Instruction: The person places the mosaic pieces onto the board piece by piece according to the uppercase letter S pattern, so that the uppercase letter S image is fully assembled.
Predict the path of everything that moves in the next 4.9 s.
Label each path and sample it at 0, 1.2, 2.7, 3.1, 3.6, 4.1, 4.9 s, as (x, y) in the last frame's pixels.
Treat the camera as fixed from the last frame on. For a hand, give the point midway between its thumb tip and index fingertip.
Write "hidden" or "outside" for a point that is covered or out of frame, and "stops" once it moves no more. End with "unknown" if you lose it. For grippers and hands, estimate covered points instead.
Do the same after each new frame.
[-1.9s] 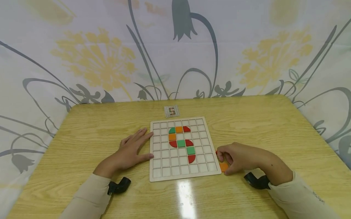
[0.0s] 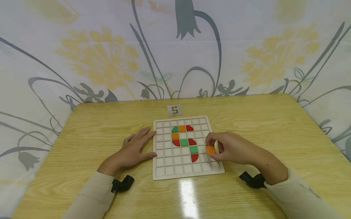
orange square mosaic piece: (211, 150) (185, 150) (186, 159) stops
right hand: (209, 153) (185, 152) (186, 161) (186, 160) (186, 160) (186, 160) (208, 142)

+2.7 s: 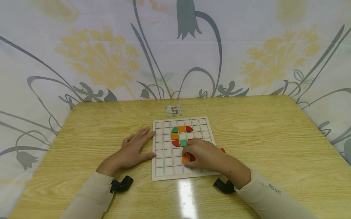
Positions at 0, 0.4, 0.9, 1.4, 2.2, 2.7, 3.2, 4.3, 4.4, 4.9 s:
right hand: (185, 161) (186, 161) (186, 161) (186, 161) (208, 143) (220, 144) (222, 150) stops

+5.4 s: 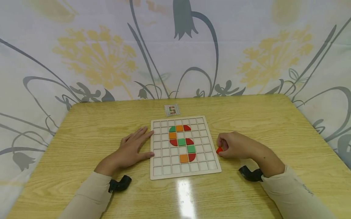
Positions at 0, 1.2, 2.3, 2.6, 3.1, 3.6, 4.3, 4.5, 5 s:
red quarter-circle mosaic piece: (219, 150) (219, 147) (212, 143) (208, 142) (201, 141) (180, 140) (175, 141) (175, 144) (173, 151)
right hand: (220, 150) (218, 148) (211, 144) (210, 143) (201, 140) (181, 142) (175, 142) (173, 146) (173, 152)

